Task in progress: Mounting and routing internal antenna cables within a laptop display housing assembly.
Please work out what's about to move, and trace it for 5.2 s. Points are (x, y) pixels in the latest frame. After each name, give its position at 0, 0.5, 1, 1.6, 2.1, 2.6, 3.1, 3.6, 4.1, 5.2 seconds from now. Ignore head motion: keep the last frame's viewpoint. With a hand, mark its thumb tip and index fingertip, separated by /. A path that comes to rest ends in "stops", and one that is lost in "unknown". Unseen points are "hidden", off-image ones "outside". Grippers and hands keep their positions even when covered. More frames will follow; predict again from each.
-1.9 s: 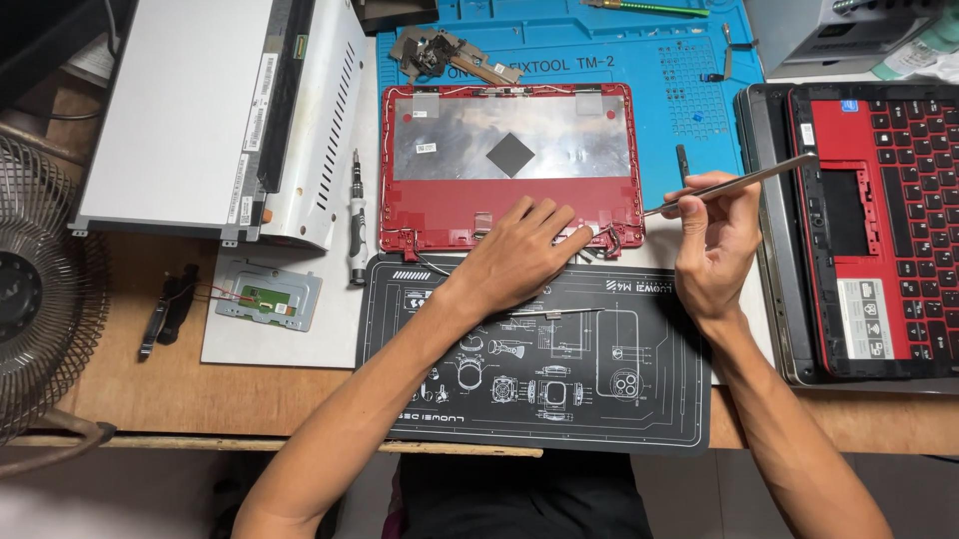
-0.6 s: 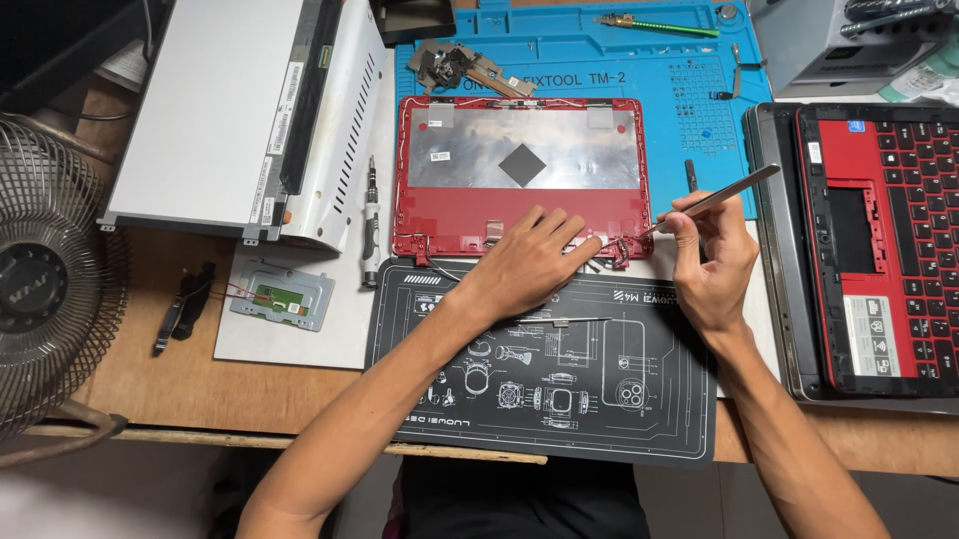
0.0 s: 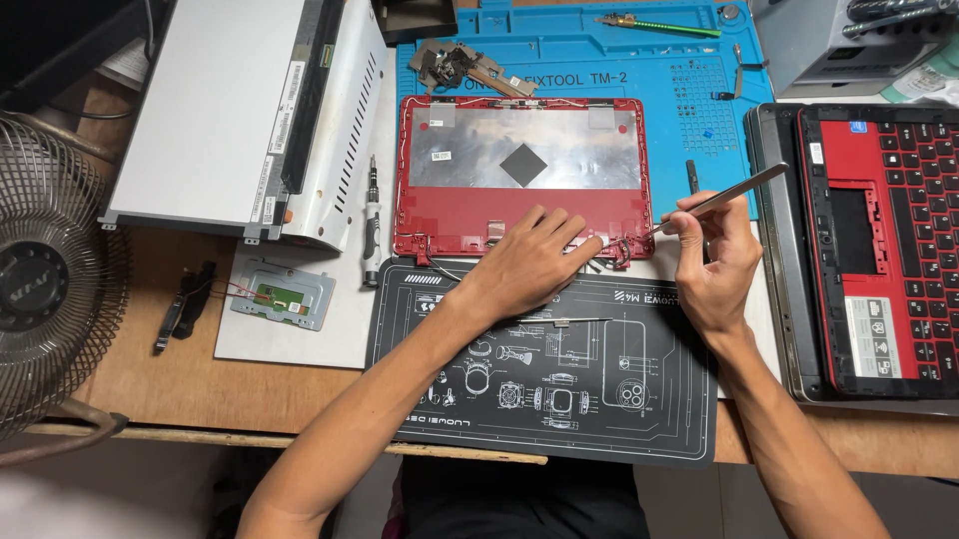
metal tweezers: (718, 199) (718, 200) (733, 195) (734, 208) (743, 212) (754, 209) (755, 208) (734, 206) (709, 211) (714, 214)
thin antenna cable: (631, 241) (632, 240) (641, 236) (651, 229) (654, 228) (653, 227) (652, 227) (657, 232) (652, 232) (650, 228)
left hand: (575, 263)/(589, 246) (589, 259)/(590, 244) (629, 253)/(620, 236) (652, 256)/(626, 236) (640, 250)/(625, 238) (636, 234)/(617, 237) (642, 248)/(635, 237) (646, 247)/(641, 236) (642, 247)/(645, 230) (642, 248)/(636, 234)
right hand: (681, 209)/(685, 206) (681, 208)/(685, 204) (696, 203)/(697, 198) (696, 211)/(702, 203) (702, 213)/(708, 206) (713, 209)/(721, 204) (719, 212)/(725, 206) (699, 211)/(701, 206) (677, 217)/(680, 208) (678, 216)/(681, 214)

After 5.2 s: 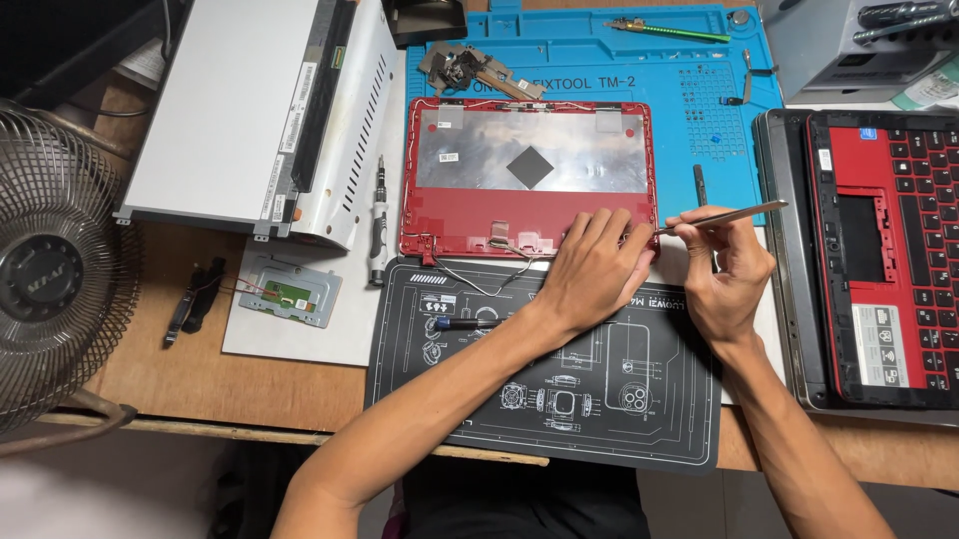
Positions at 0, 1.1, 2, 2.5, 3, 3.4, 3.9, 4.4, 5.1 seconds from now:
metal tweezers: (721, 219) (746, 213) (751, 203) (754, 206) (756, 214) (758, 214) (761, 216) (759, 215) (750, 223)
right hand: (685, 220)/(687, 219) (708, 211)/(714, 209) (709, 202)/(719, 202) (708, 205)/(718, 205) (713, 206)/(721, 207) (714, 208)/(727, 206) (717, 206)/(730, 205) (713, 207)/(729, 206) (721, 205)/(736, 204)

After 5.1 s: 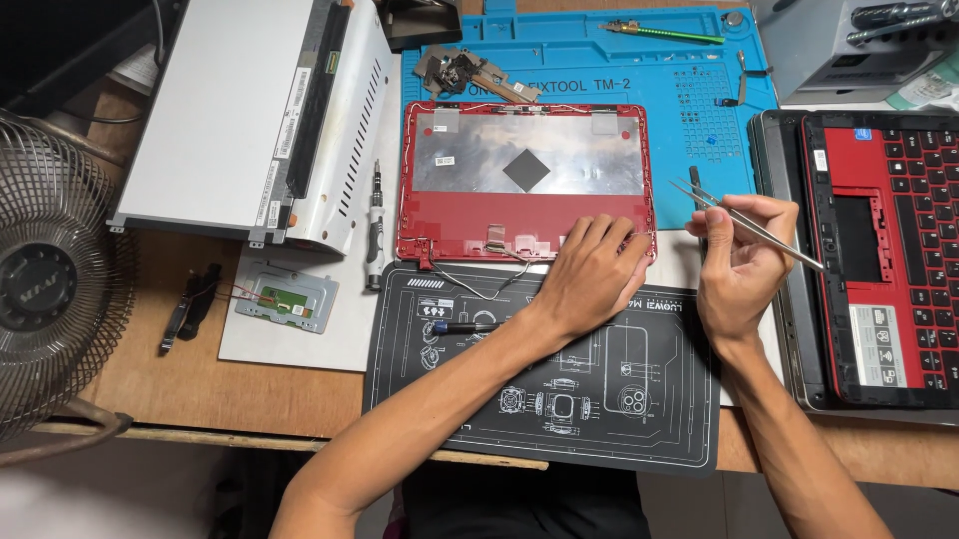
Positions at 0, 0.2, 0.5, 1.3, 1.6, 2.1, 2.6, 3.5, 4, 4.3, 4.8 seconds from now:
metal tweezers: (748, 225) (738, 218) (726, 218) (745, 219) (743, 218) (739, 218) (736, 217) (747, 159) stops
thin antenna cable: (655, 231) (655, 230) (655, 231) (657, 231) (655, 230) (656, 229) (655, 227) (652, 209) (653, 188) stops
left hand: (649, 257)/(640, 247) (649, 257)/(639, 246) (650, 257)/(639, 247) (648, 258)/(641, 247) (649, 258)/(640, 247) (646, 256)/(641, 250) (646, 256)/(640, 250) (631, 169)/(627, 148) (625, 184)/(628, 160) stops
right hand: (718, 206)/(734, 206) (715, 207)/(728, 199) (702, 208)/(709, 200) (715, 208)/(720, 208) (712, 208)/(718, 209) (710, 204)/(711, 205) (709, 206)/(708, 205) (709, 147)/(730, 138) (703, 157)/(701, 148) (697, 159)/(697, 148) (706, 160)/(712, 145)

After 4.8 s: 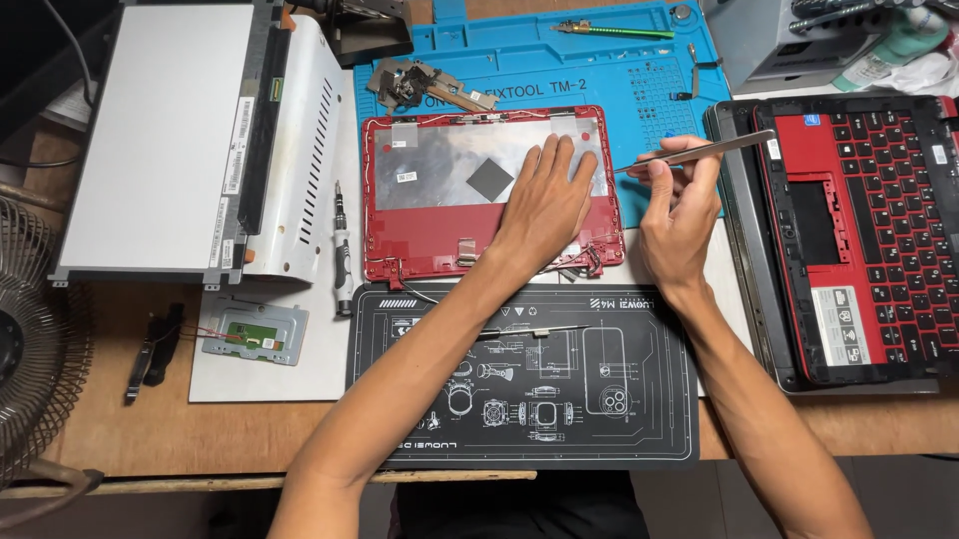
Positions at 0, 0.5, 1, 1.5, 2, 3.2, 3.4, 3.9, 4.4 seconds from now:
metal tweezers: (695, 153) (688, 154) (676, 157) (682, 156) stops
right hand: (661, 159)/(667, 143) (656, 161)/(659, 149) stops

